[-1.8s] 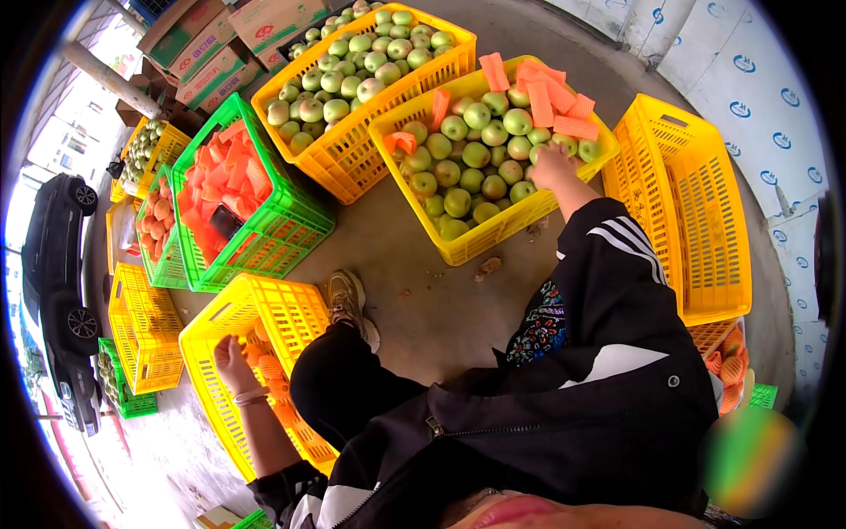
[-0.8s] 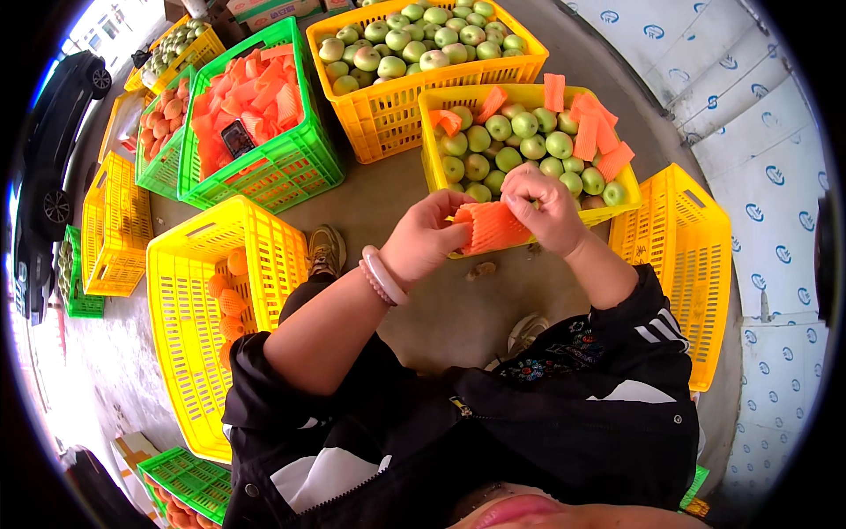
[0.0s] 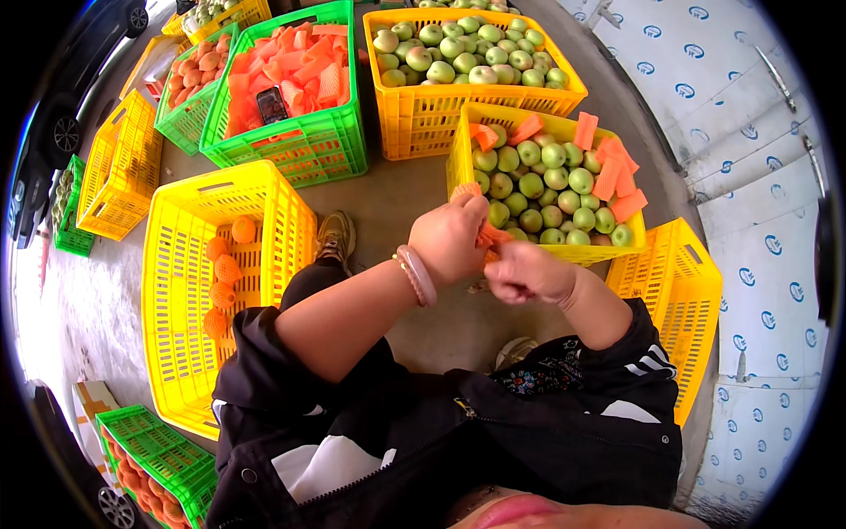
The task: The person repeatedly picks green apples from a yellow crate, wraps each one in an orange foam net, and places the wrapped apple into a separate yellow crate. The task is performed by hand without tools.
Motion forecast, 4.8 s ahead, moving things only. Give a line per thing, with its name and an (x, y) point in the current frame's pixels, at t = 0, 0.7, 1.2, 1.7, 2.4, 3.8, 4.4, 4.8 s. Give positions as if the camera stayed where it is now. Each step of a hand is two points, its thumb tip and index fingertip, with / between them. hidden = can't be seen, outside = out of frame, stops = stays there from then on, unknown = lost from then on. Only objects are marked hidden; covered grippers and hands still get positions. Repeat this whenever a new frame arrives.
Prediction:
orange foam net: (486, 231) (565, 182) (504, 200) (544, 179) (551, 221) (516, 209) (522, 218) (512, 214)
green apple: hidden hidden (499, 221) (517, 186) (506, 229) (515, 249) (520, 220) (509, 216)
left hand: (477, 230)/(474, 224) (486, 345)/(487, 326) (463, 338)/(461, 317) (477, 306)/(473, 280) (511, 273)/(514, 193) (478, 221)/(475, 215) (510, 221)/(508, 202) (508, 225)/(502, 185)
right hand: (492, 258)/(476, 252) (541, 187)/(545, 186) (502, 218)/(495, 211) (510, 186)/(518, 180) (573, 201)/(524, 187) (533, 263)/(508, 207) (512, 235)/(549, 181) (495, 250)/(536, 177)

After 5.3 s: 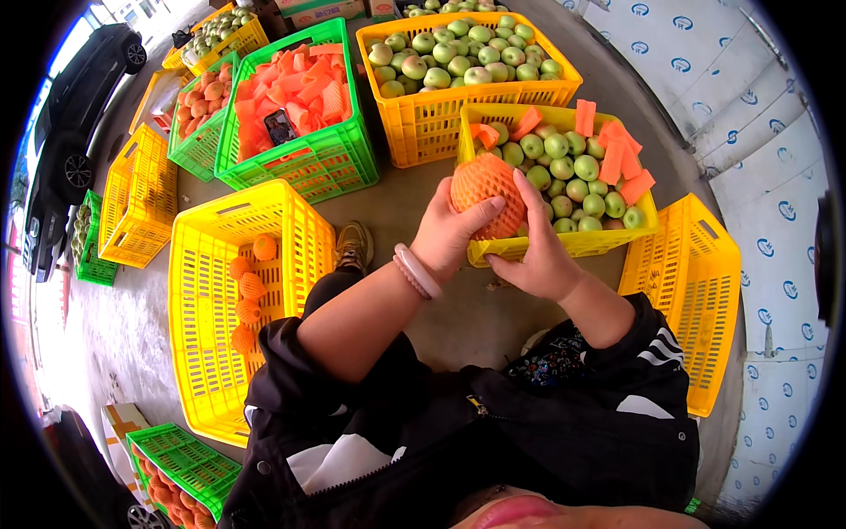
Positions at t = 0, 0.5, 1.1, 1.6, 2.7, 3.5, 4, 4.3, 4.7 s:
orange foam net: (486, 194) (280, 196) hidden hidden hidden hidden hidden hidden hidden
green apple: (486, 197) (280, 197) hidden hidden hidden hidden hidden hidden hidden
orange foam net: (485, 134) (485, 134) (485, 134) (485, 134) (485, 131) (483, 179) (496, 189) (498, 178) (481, 200)
left hand: (494, 197)/(482, 169) (273, 195)/(267, 197) (308, 338)/(296, 333) (283, 316)/(278, 311) (488, 288)/(482, 268) (484, 182)/(475, 180) (500, 185)/(510, 199) (499, 198)/(499, 197) (475, 205)/(465, 192)
right hand: (494, 250)/(517, 174) (506, 239)/(527, 167) (499, 255)/(496, 206) (491, 262)/(481, 221) (488, 152)/(499, 141) (527, 189)/(533, 180) (511, 204)/(520, 201) (510, 199)/(510, 187) (492, 235)/(477, 216)

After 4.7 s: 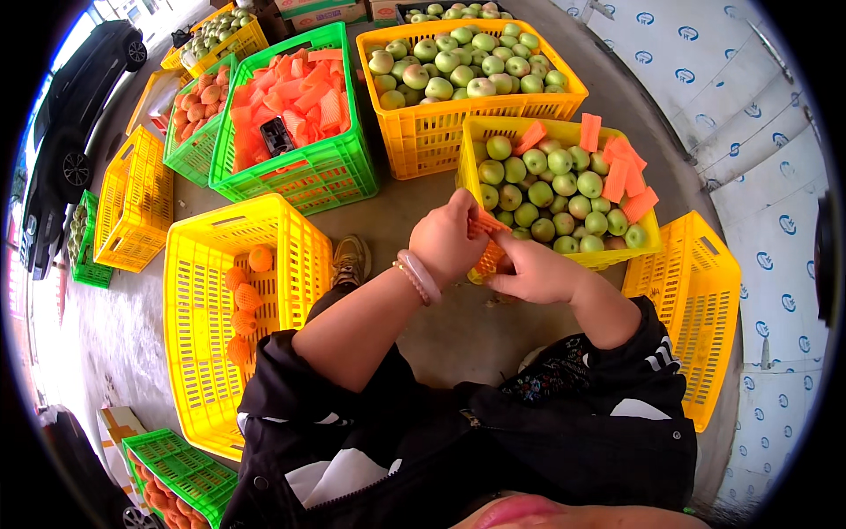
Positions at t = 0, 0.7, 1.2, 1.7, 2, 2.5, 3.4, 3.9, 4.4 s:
orange foam net: (488, 241) (504, 186) (520, 148) (533, 138) (514, 197) (532, 219) (527, 262) (541, 273) (516, 215)
green apple with red blush: (498, 147) (498, 147) (500, 149) (512, 149) (491, 228) (516, 252) (573, 281) (579, 286) (537, 244)
left hand: (478, 230)/(468, 216) (501, 293)/(500, 265) (466, 331)/(468, 306) (478, 303)/(473, 277) (498, 224)/(474, 212) (509, 219)/(503, 226) (513, 239)/(550, 246) (527, 274)/(554, 242) (505, 231)/(492, 229)
right hand: (495, 264)/(480, 242) (496, 195)/(482, 195) (490, 157)/(508, 158) (505, 151)/(518, 132) (491, 249)/(492, 201) (502, 279)/(506, 224) (621, 299)/(548, 231) (626, 299)/(543, 244) (541, 268)/(528, 207)

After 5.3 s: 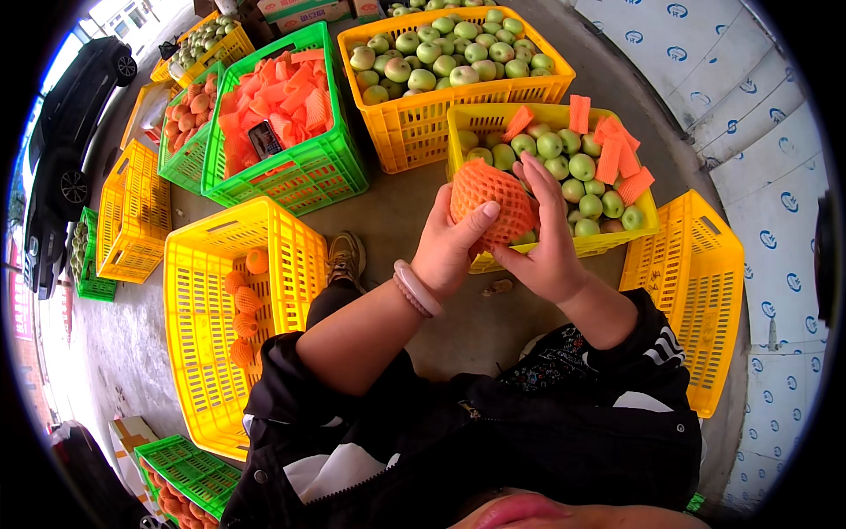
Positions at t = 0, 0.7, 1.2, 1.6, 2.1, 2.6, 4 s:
orange foam net: (492, 204) (441, 170) (254, 350) hidden hidden hidden hidden
green apple with red blush: (492, 206) (441, 172) (255, 351) hidden hidden hidden hidden
orange foam net: (636, 185) (636, 185) (636, 185) (636, 185) (636, 185) (630, 190) (519, 191)
left hand: (489, 202)/(485, 174) (443, 178)/(436, 150) (265, 348)/(247, 348) (295, 361)/(296, 367) (402, 229)/(404, 217) (495, 310)/(498, 297) (489, 204)/(486, 199)
right hand: (496, 239)/(522, 169) (481, 246)/(513, 166) (503, 241)/(504, 193) (508, 232)/(508, 195) (566, 215)/(580, 197) (635, 155)/(665, 161) (540, 181)/(553, 181)

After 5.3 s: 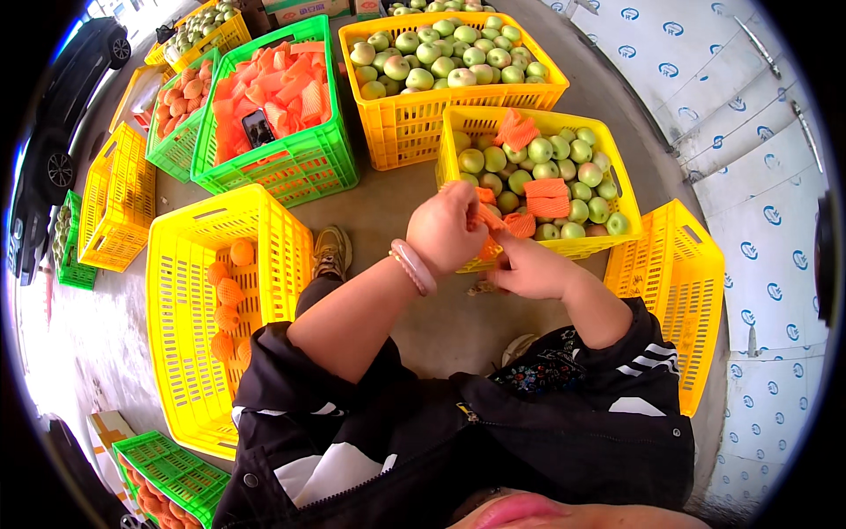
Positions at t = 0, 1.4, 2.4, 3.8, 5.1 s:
orange foam net: (488, 222) (499, 196) (536, 216) (530, 282) (492, 186)
green apple: hidden (484, 221) (493, 205) (574, 287) (481, 189)
left hand: (476, 222)/(469, 211) (478, 348)/(477, 334) (514, 231)/(487, 181) (504, 286)/(543, 252) (468, 184)/(484, 166)
right hand: (485, 268)/(479, 252) (476, 220)/(491, 210) (547, 183)/(507, 177) (594, 277)/(524, 250) (491, 247)/(511, 189)

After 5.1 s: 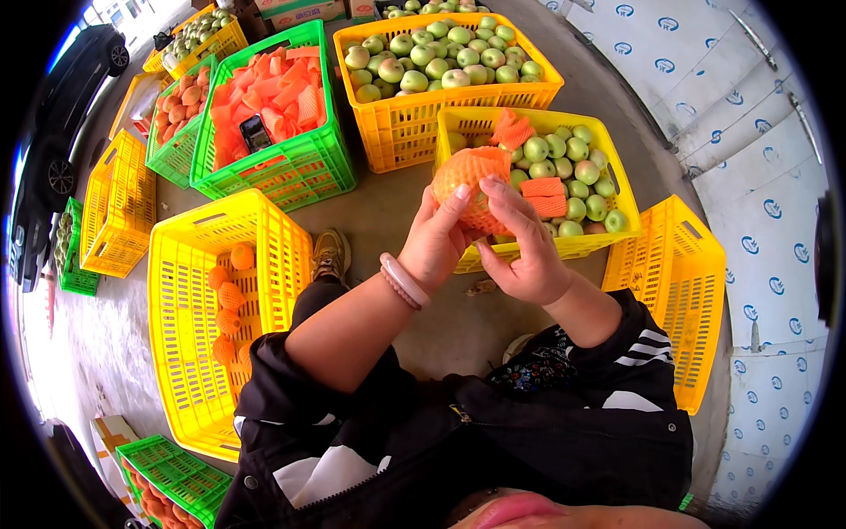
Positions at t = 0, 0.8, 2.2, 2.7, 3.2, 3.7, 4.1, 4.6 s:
orange foam net: (472, 185) (403, 169) hidden hidden hidden hidden hidden hidden
green apple: (472, 189) (403, 171) hidden hidden hidden hidden hidden hidden
orange foam net: (510, 217) (510, 217) (503, 219) (482, 186) (454, 210) (540, 166) (598, 220) (575, 210)
green apple with red blush: hidden hidden hidden (596, 227) (596, 227) (596, 227) (580, 221) (560, 213)
left hand: (459, 185)/(475, 166) (355, 143)/(402, 145) (252, 246)/(249, 237) (507, 212)/(485, 200) (456, 234)/(446, 229) (486, 264)/(480, 255) (494, 298)/(489, 285) (499, 276)/(494, 260)
right hand: (483, 247)/(500, 189) (507, 189)/(519, 157) (508, 224)/(517, 223) (499, 214)/(500, 209) (467, 249)/(455, 238) (500, 181)/(531, 173) (558, 227)/(576, 221) (559, 199)/(560, 200)

